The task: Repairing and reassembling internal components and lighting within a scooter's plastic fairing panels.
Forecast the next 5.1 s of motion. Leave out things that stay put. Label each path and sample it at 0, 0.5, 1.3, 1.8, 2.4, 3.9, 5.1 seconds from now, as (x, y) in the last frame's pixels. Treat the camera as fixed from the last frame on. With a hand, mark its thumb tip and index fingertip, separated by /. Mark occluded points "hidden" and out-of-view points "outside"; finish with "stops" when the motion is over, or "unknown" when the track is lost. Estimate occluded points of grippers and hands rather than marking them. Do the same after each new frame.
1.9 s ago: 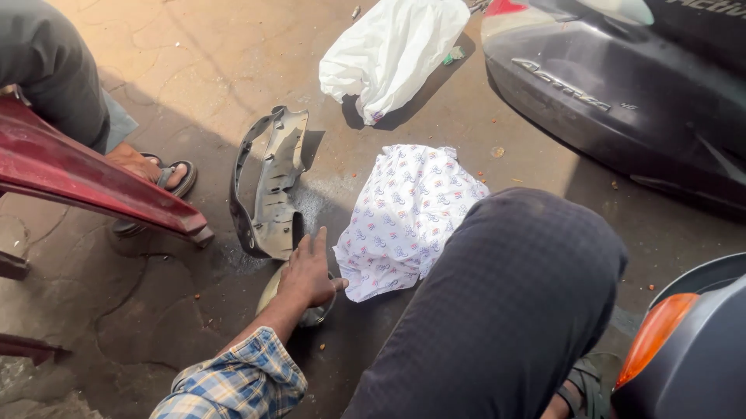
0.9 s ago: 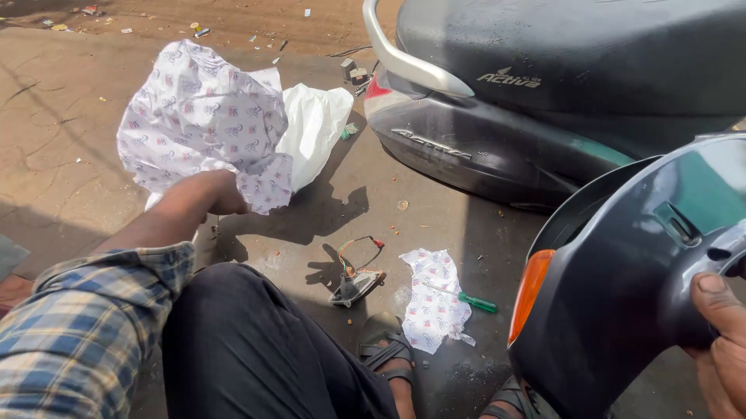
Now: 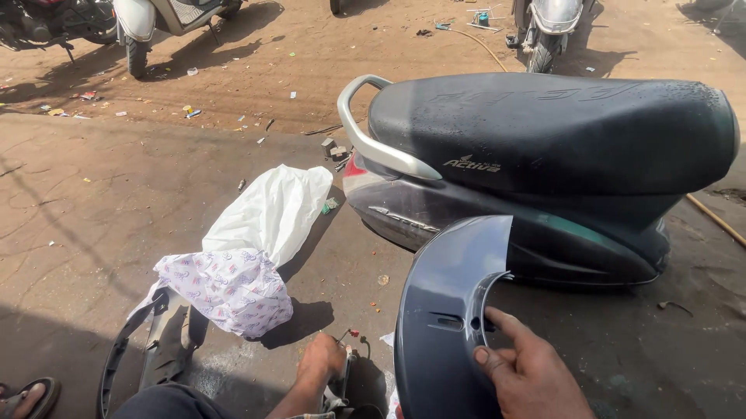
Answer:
dark grey headlight fairing: (449, 320) (398, 328) (383, 328) (390, 319) (463, 379) (369, 356) (212, 318)
orange indicator lamp with red connector: (340, 378) hidden hidden hidden hidden outside (506, 416)
left hand: (347, 345)/(334, 347) (348, 326)/(381, 329) (324, 330)/(351, 345) (281, 333)/(325, 378) (361, 362)/(395, 388) (281, 334)/(320, 301) (230, 321)/(236, 350)
right hand: (485, 355)/(495, 321) (387, 410)/(419, 340) (418, 370)/(428, 336) (421, 385)/(420, 355) outside/(423, 412) (480, 339)/(458, 329) (519, 332)/(493, 308)

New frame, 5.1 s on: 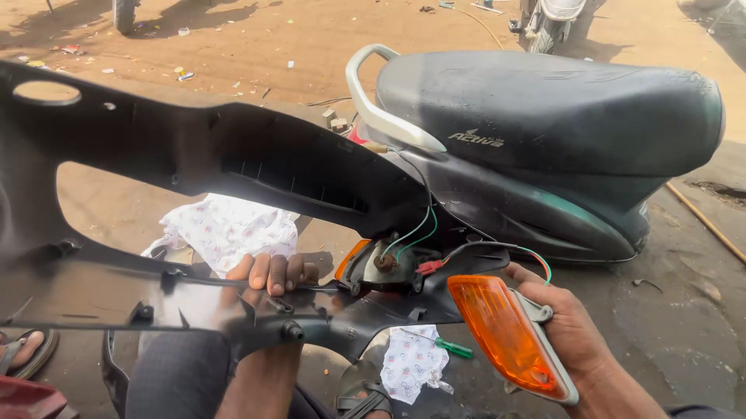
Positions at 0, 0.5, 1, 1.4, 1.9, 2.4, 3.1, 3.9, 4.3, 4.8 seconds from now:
dark grey headlight fairing: (233, 250) (317, 266) (406, 260) (455, 266) (461, 298) (452, 300) (498, 281) (580, 355) (416, 349) (421, 345)
orange indicator lamp with red connector: (511, 335) (545, 309) (595, 289) (622, 295) (614, 296) (582, 303) (537, 342) (444, 344) (462, 358) (470, 363)
left hand: (247, 258)/(255, 283) (272, 230)/(303, 223) (218, 229)/(289, 224) (312, 254)/(332, 241) (346, 294)/(358, 285) (347, 310)/(361, 297) (364, 329)/(396, 298) (388, 353)/(413, 311) (378, 354)/(401, 321) (373, 356)/(388, 323)
right hand: (518, 281)/(495, 261) (563, 254)/(550, 246) (622, 238)/(625, 229) (659, 243)/(668, 229) (643, 244)/(659, 221) (606, 243)/(575, 241) (572, 277)/(528, 256) (448, 307)/(429, 307) (470, 309)/(454, 304) (477, 305)/(461, 301)

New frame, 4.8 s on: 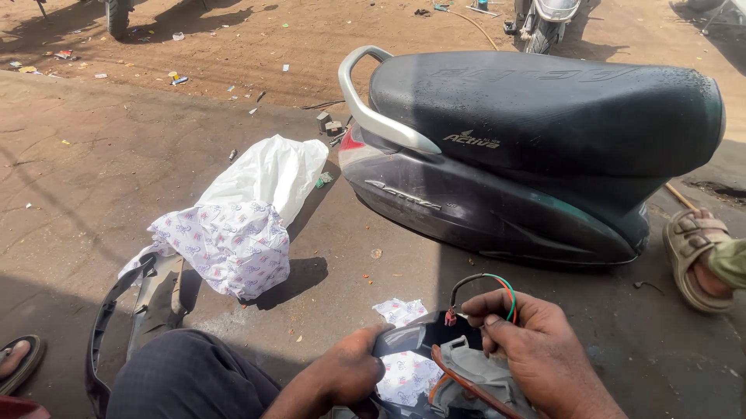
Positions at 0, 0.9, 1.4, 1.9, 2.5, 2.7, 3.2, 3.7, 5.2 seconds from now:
dark grey headlight fairing: (425, 361) (486, 315) (507, 327) (501, 360) (506, 357) (510, 354) (493, 363) (507, 367) (509, 386)
orange indicator lamp with red connector: (478, 382) (643, 356) (434, 388) (395, 397) (407, 379) (390, 363) (391, 364) (382, 370) (383, 377)
left hand: (376, 373)/(391, 337) (342, 324)/(353, 315) (356, 360)/(381, 353) (359, 331)/(379, 315) (346, 307)/(386, 314) (334, 302)/(388, 332) (343, 314)/(381, 335) (364, 347)/(383, 338) (362, 365)/(374, 340)
right hand: (484, 320)/(468, 315) (680, 224)/(643, 207) outside outside (452, 390)/(464, 394) (427, 375)/(437, 372) (424, 385)/(429, 376) (413, 390)/(424, 374) outside/(456, 402)

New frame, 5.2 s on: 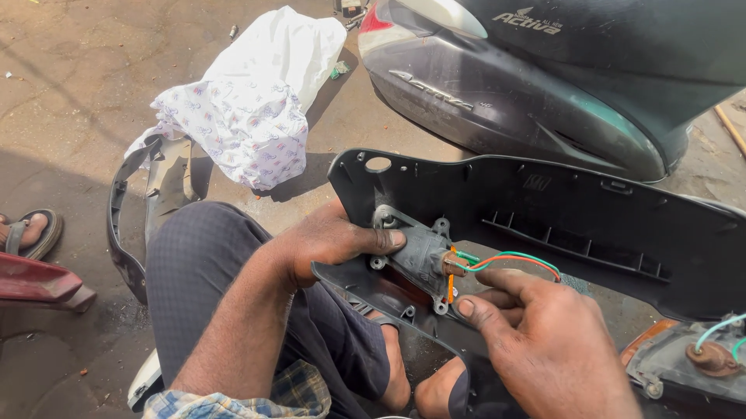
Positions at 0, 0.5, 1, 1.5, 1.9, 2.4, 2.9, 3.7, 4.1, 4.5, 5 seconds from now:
dark grey headlight fairing: (548, 262) (572, 249) (428, 15) (325, 26) (358, 60) (377, 60) (366, 70) (352, 77) (370, 85) (383, 86) (378, 107)
orange indicator lamp with red connector: (417, 256) (435, 225) (314, 36) (258, 99) (278, 110) (292, 113) (285, 118) (273, 123) (290, 121) (298, 126) (300, 137)
small patterned paper scrap: (420, 236) (420, 236) (420, 236) (420, 236) (420, 236) (410, 243) (436, 269) (464, 317) stops
green-handled screwdriver: hidden hidden (453, 245) (453, 245) (453, 245) (453, 245) (453, 245) (416, 243) (414, 245) (418, 243) (434, 236)
left hand: (400, 242)/(407, 225) (409, 215)/(416, 196) (300, 30)/outside (241, 91)/(245, 79) (262, 102)/(269, 95) (274, 105)/(279, 99) (268, 108)/(274, 100) (260, 118)/(267, 104) (278, 114)/(286, 105) (284, 120)/(294, 107) (286, 130)/(291, 113)

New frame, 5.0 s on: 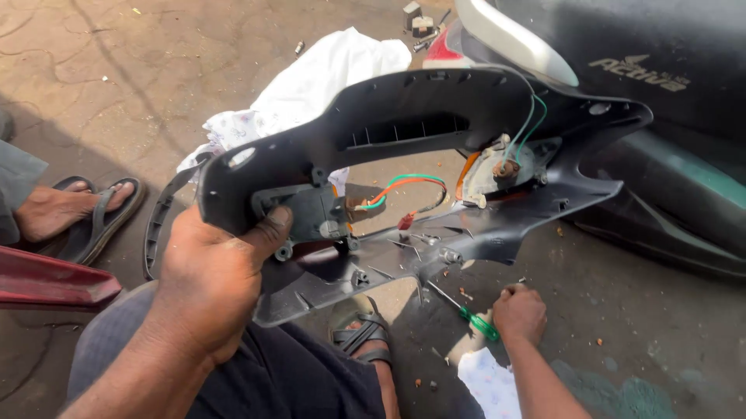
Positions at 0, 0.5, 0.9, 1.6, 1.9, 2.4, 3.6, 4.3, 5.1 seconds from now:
dark grey headlight fairing: (414, 186) (400, 197) (445, 186) outside outside outside outside outside outside
orange indicator lamp with red connector: (305, 215) (305, 207) (321, 208) outside outside outside outside outside outside
left hand: (288, 208)/(299, 182) (281, 210)/(290, 191) (297, 202)/(309, 174) (369, 416)/(405, 390) outside/(397, 397) outside/(385, 391) outside/(378, 388) outside/(379, 389) outside/(374, 386)
right hand: (503, 290)/(504, 288) (520, 274)/(523, 267) (627, 215)/(624, 222) outside/(726, 410) outside outside outside outside outside

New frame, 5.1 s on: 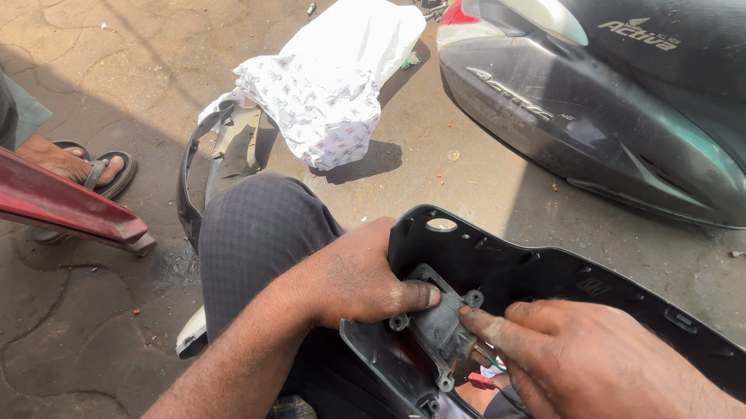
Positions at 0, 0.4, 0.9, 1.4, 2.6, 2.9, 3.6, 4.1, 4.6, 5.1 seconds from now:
dark grey headlight fairing: (559, 308) (558, 315) (561, 315) (571, 314) (559, 301) (558, 307) (563, 325) (556, 324) (550, 324) (538, 315)
orange indicator lamp with red connector: (441, 320) (440, 317) (443, 319) (445, 314) (420, 288) (427, 294) (444, 314) stops
right hand: (521, 371)/(476, 321) (516, 323)/(503, 307) (486, 317)/(480, 325) (489, 309)/(493, 313) (479, 310)/(474, 302) (482, 312)/(476, 306) (502, 312)/(501, 313) (486, 306)/(492, 297) (497, 317)/(489, 315) (533, 370)/(512, 355)

